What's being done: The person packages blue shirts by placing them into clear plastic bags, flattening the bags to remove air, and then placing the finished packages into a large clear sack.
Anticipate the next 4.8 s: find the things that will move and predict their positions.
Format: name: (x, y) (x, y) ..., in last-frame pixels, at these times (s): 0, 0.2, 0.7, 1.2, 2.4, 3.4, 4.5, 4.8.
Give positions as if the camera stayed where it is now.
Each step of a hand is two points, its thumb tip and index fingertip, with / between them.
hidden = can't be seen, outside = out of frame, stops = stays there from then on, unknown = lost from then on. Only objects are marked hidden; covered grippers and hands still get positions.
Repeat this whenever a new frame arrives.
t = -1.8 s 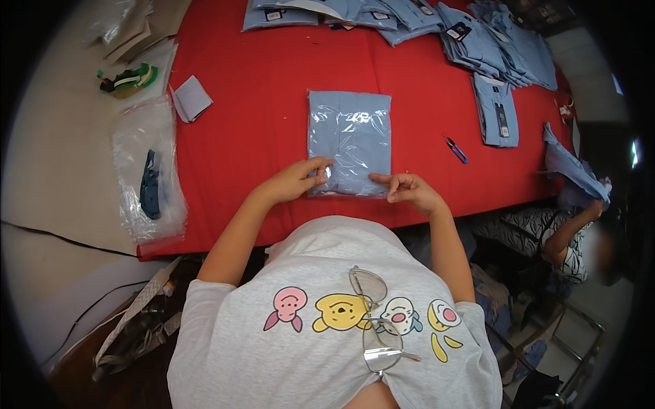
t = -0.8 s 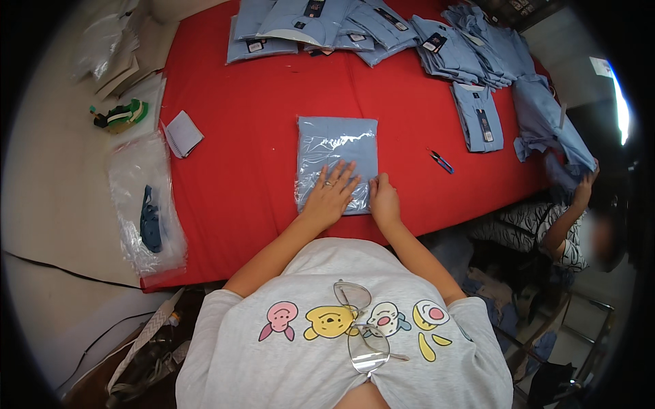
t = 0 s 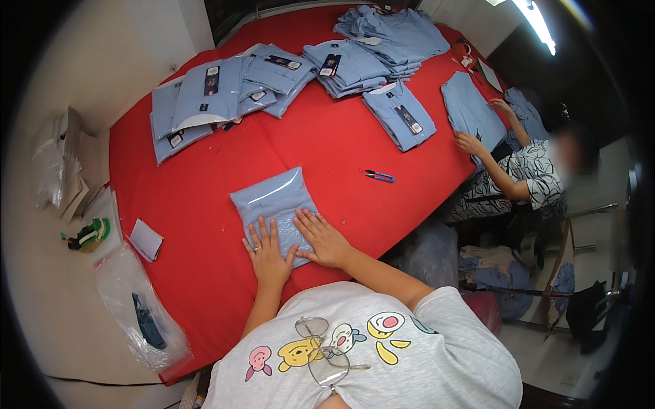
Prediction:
packaged blue shirt in clear plastic: (276, 217) (277, 219) (287, 225) (235, 181) (185, 92) stops
clear plastic bag: hidden hidden hidden hidden hidden (140, 316) (423, 211) (454, 223)
left hand: (296, 246)/(270, 220) (272, 240)/(240, 223) (271, 222)/(243, 218) (221, 178)/(207, 174) (294, 225)/(277, 201) (165, 331)/(159, 334) (369, 233)/(369, 227) (375, 180)/(385, 171)
right hand: (298, 253)/(297, 218) (304, 244)/(309, 211) (322, 228)/(320, 203) (322, 230)/(324, 202) (314, 236)/(314, 213) (356, 185)/(354, 173) (441, 223)/(445, 207) (471, 198)/(467, 206)

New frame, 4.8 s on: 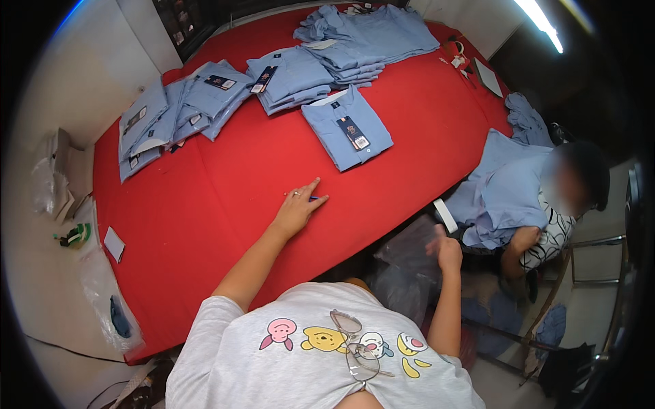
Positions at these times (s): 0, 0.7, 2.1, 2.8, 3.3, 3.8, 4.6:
folded blue shirt with tags: (347, 128) (347, 131) (268, 267) stops
clear plastic bag: (407, 261) (389, 180) (340, 319) (370, 307) (398, 307) (402, 298) (380, 302)
blue thread snips: (313, 198) (244, 176) stops
left hand: (310, 205)/(325, 195) (327, 140)/(308, 134) (266, 280)/(254, 256) (353, 305)/(359, 294) (393, 321)/(408, 301) (394, 311)/(402, 294) (368, 300)/(376, 284)
right hand: (433, 234)/(429, 241) (371, 130)/(374, 129) (333, 325)/(339, 311) (412, 307)/(405, 300) (415, 293)/(411, 288) (411, 283)/(407, 278) (392, 302)/(390, 292)

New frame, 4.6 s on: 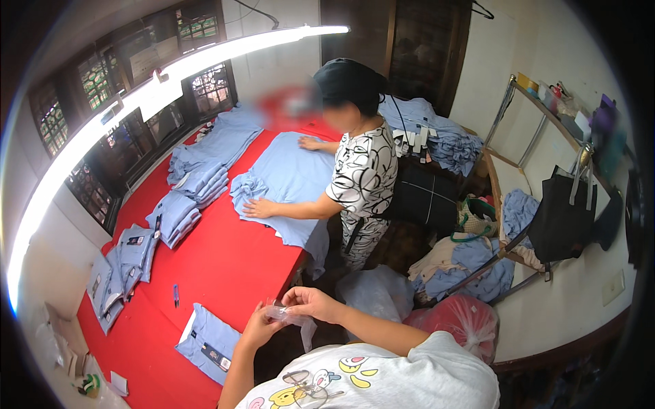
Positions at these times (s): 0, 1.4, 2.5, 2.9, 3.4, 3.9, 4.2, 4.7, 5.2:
clear plastic bag: (292, 320) (283, 322) (267, 346) (259, 379) (276, 369) (259, 365) (256, 373) stops
left hand: (288, 326)/(286, 311) (275, 354)/(272, 354) (272, 371)/(269, 369) (267, 391)/(254, 378) (268, 381)/(269, 385) (247, 387)/(246, 385) (232, 391)/(231, 389) (219, 381)/(217, 381) (224, 376)/(221, 376)
right hand: (288, 310)/(284, 305) (300, 253)/(299, 262) (276, 319)/(270, 319) (274, 378)/(267, 381) (273, 341)/(271, 341) (243, 334)/(241, 334) (246, 334)/(243, 334) (254, 337)/(252, 336) (265, 334)/(264, 333)

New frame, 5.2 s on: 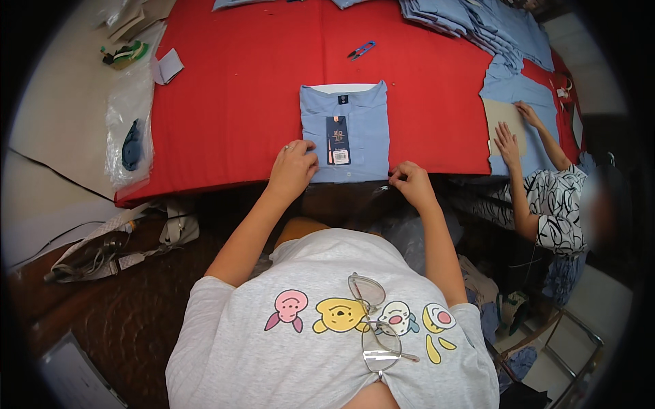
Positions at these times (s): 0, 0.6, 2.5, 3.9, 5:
clear plastic bag: (350, 199) (348, 185) (350, 180) (359, 178) (345, 171)
left hand: (315, 166)/(312, 162) (308, 148)/(304, 146) (311, 140)/(308, 135) (379, 115)/(367, 89) (318, 143)/(313, 143)
right hand: (395, 180)/(396, 179) (395, 148)/(399, 146) (395, 143)/(399, 144) (392, 150)/(395, 151) (370, 131)/(375, 126)

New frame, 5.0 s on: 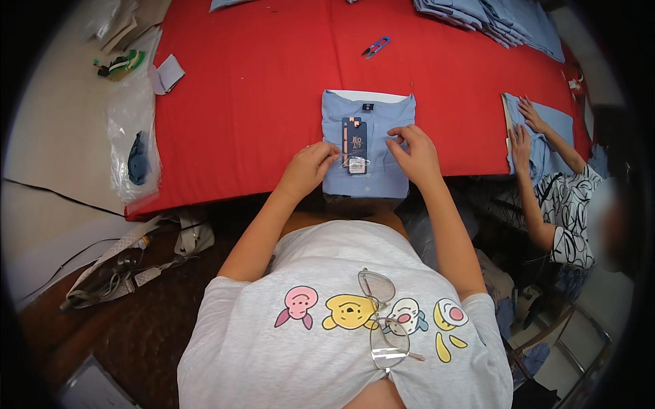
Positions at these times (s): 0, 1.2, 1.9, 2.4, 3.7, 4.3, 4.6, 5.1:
clear plastic bag: (364, 186) (366, 177) (367, 171) (364, 176) (365, 170) (364, 160) (368, 159) (367, 152)
left hand: (335, 157)/(330, 156) (335, 140)/(329, 136) (337, 123)/(330, 120) (350, 145)/(348, 138) (349, 139)/(343, 139) (337, 121)/(333, 121) (338, 111)/(335, 111) (328, 91)/(318, 82)
right hand: (390, 143)/(395, 137) (405, 148)/(403, 144) (408, 134)/(404, 130) (368, 134)/(353, 120) (407, 129)/(406, 120) (407, 139)/(406, 133) (405, 126)/(407, 122) (411, 103)/(414, 101)

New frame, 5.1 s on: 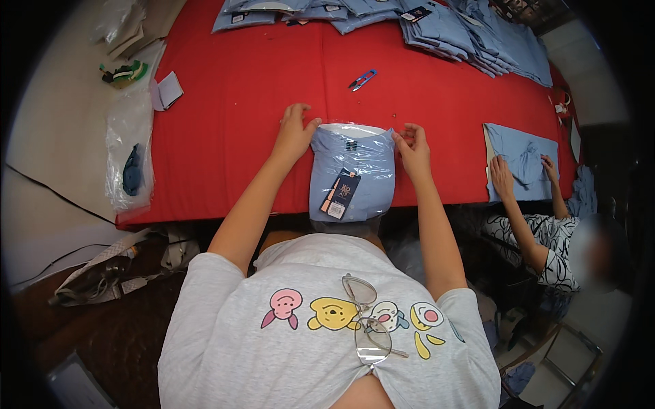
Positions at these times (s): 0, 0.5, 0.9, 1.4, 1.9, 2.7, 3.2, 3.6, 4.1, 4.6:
folded blue shirt with tags: (352, 173) (355, 115) (332, 156) (332, 151) (333, 150) (334, 142) (328, 115) (320, 122) stops
clear plastic bag: (351, 181) (346, 134) (324, 137) (325, 132) (326, 129) (333, 138) (334, 136) (325, 145) (330, 141) (326, 137)
left hand: (316, 120)/(308, 110) (316, 144)/(311, 118) (296, 197)/(307, 186) (343, 202)/(349, 169) (348, 196)/(348, 168) (351, 196)/(361, 167) (342, 161)/(347, 136) (320, 175)/(333, 158) (332, 128)/(331, 100) (329, 126)/(319, 97)
right hand: (397, 133)/(401, 131) (401, 133)/(401, 112) (390, 197)/(392, 185) (375, 206)/(375, 197) (373, 196)/(373, 195) (360, 204)/(357, 209) (345, 214)/(347, 225) (366, 151)/(363, 135) (329, 127)/(340, 101) (308, 110)/(318, 85)

